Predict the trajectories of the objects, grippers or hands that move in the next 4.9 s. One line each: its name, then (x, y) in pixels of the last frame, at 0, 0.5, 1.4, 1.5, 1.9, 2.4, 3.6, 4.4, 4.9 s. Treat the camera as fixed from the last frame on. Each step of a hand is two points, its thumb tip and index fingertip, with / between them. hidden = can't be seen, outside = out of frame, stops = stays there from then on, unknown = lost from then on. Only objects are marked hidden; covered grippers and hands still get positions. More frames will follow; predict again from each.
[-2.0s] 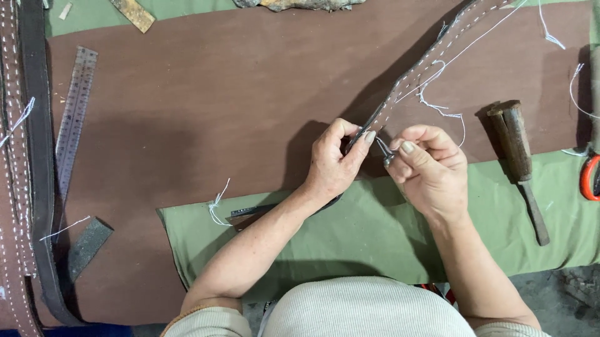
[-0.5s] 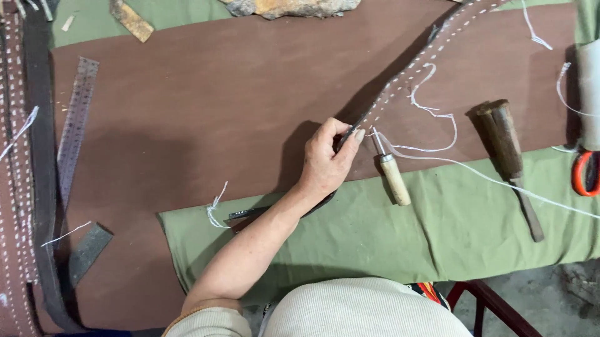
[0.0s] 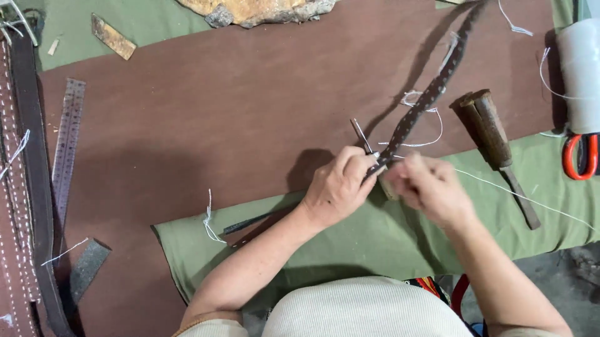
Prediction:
brown leather strap with white stitching: (398, 139) (410, 145) (379, 132) (380, 132) (380, 133) (379, 132) (379, 132) (384, 136) (383, 136)
awl with pale wooden handle: (385, 183) (385, 183) (394, 178) (403, 190) (410, 180) (402, 175) (403, 172) (422, 171) (412, 173)
left hand: (375, 172)/(372, 164) (379, 169)/(368, 153) (345, 151)/(346, 151) (345, 150)/(345, 155) (345, 151)/(351, 150) (346, 151)/(351, 149) (345, 151)/(350, 150) (351, 154)/(355, 153) (352, 154)/(355, 150)
right hand: (407, 154)/(402, 183) (395, 161)/(393, 158) (403, 200)/(402, 177) (417, 211)/(412, 191) (418, 202)/(417, 190) (409, 197)/(408, 187) (409, 194)/(414, 176) (430, 190)/(425, 184) (421, 195)/(418, 185)

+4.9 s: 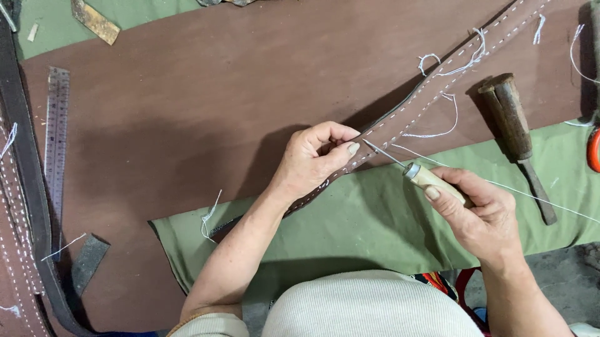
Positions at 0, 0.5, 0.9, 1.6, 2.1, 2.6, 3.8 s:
brown leather strap with white stitching: (389, 129) (387, 130) (377, 93) (400, 80) (409, 100) (396, 110) (411, 119)
awl with pale wooden handle: (420, 176) (417, 177) (392, 164) (383, 120) (379, 137) hidden (369, 120)
left hand: (355, 148)/(358, 144) (352, 150)/(357, 148) (347, 122)/(348, 119) (376, 102)/(372, 109) (368, 129)/(373, 126) (359, 133)/(367, 134) (370, 131)/(383, 142)
right hand: (429, 193)/(426, 182) (424, 197)/(430, 173) (391, 182)/(400, 156) (400, 111)/(384, 103) (392, 102)/(387, 159) (383, 117)/(380, 165) (403, 132)/(390, 164)

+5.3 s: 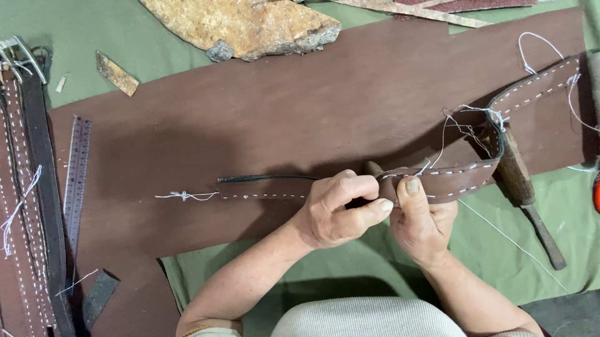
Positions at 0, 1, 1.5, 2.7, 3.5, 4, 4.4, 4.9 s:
brown leather strap with white stitching: (422, 183) (424, 196) (422, 181) (428, 172) (422, 178) (420, 165) (420, 167) (425, 166)
left hand: (382, 195)/(390, 207) (380, 202)/(383, 213) (381, 201)/(386, 206) (382, 198)/(385, 204) (382, 195)/(390, 203) (382, 193)/(387, 196) stops
right hand: (408, 178)/(394, 185) (405, 185)/(389, 195) (412, 175)/(394, 203) (417, 173)/(394, 201) (413, 173)/(396, 202) (405, 159)/(389, 190) (412, 169)/(394, 192) (410, 165)/(395, 192)

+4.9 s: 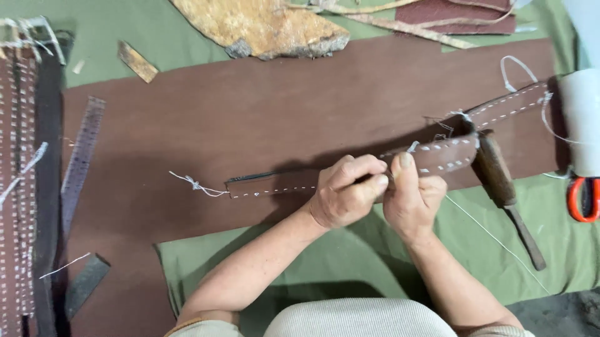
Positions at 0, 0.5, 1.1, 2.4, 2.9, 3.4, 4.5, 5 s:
brown leather strap with white stitching: (419, 159) (390, 124) (389, 111) (402, 134) (395, 144) (392, 156) (389, 130) (394, 147)
awl with pale wooden handle: hidden (359, 159) (375, 178) (371, 176) hidden hidden (371, 189) (368, 194)
left hand: (381, 179)/(387, 180) (343, 141)/(340, 138) (340, 142)/(339, 143) (365, 164)/(371, 166) (359, 168)/(369, 172) (358, 176)/(368, 180) (346, 152)/(352, 149) (349, 167)/(350, 165)
right hand: (405, 162)/(390, 186) (364, 179)/(368, 151) (388, 185)/(379, 184) (386, 145)/(375, 175) (370, 151)/(360, 172) (375, 158)/(364, 172) (379, 174)/(349, 175) (366, 203)/(365, 188)

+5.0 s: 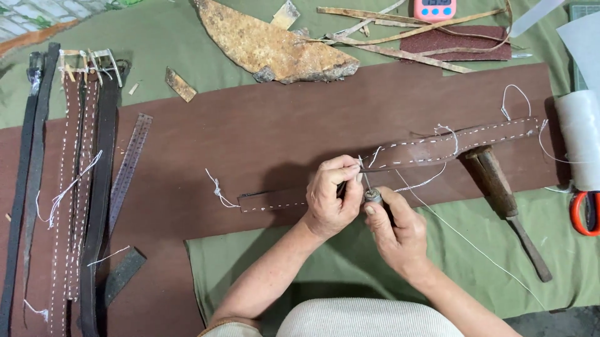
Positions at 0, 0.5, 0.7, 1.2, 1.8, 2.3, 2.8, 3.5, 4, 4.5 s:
brown leather strap with white stitching: (394, 155) (393, 157) (394, 158) (389, 155) (391, 165) (377, 166) (376, 167) (371, 169) (363, 162) (355, 167)
awl with pale wooden handle: (373, 198) (373, 200) (375, 202) (374, 207) (365, 209) (354, 205) (357, 204) stops
long white thread: (464, 240) (464, 240) (464, 240) (464, 240) (464, 240) (453, 232) (459, 241) (447, 244) (448, 235) (462, 253)
right hand: (372, 206)/(371, 193) (371, 210)/(373, 196) (372, 213)/(372, 199) (367, 216)/(378, 202) (446, 153)/(422, 143) (392, 158)/(373, 155) (370, 156)/(379, 161) (354, 162)/(363, 160) (368, 156)/(381, 163) (375, 166)/(377, 173)

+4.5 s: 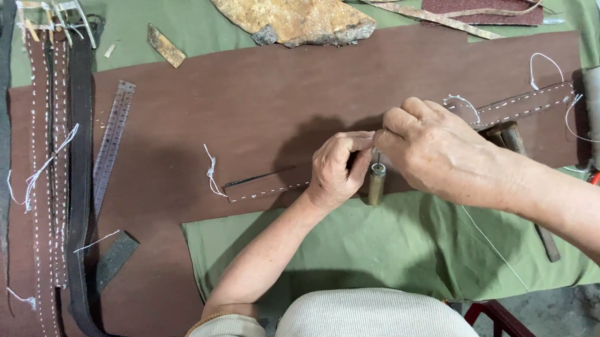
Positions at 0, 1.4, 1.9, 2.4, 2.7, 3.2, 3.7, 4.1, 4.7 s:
brown leather strap with white stitching: (373, 142) (402, 135) (390, 112) (387, 104) (390, 106) (390, 106) (381, 103) (376, 99) (379, 97)
awl with pale wooden handle: (377, 182) (385, 185) (380, 172) (377, 180) (379, 164) (383, 169) (391, 173) stops
long white thread: (483, 234) (423, 83) (447, 71) (477, 56) stops
left hand: (367, 145)/(367, 142) (374, 148)/(377, 150) (363, 131)/(359, 129) (352, 125)/(350, 123) (353, 125)/(351, 124) (353, 126)/(352, 126) (351, 136)/(372, 122) (349, 136)/(367, 117) (352, 133)/(369, 116)
right hand: (397, 141)/(399, 149) (399, 92)/(408, 85) unknown

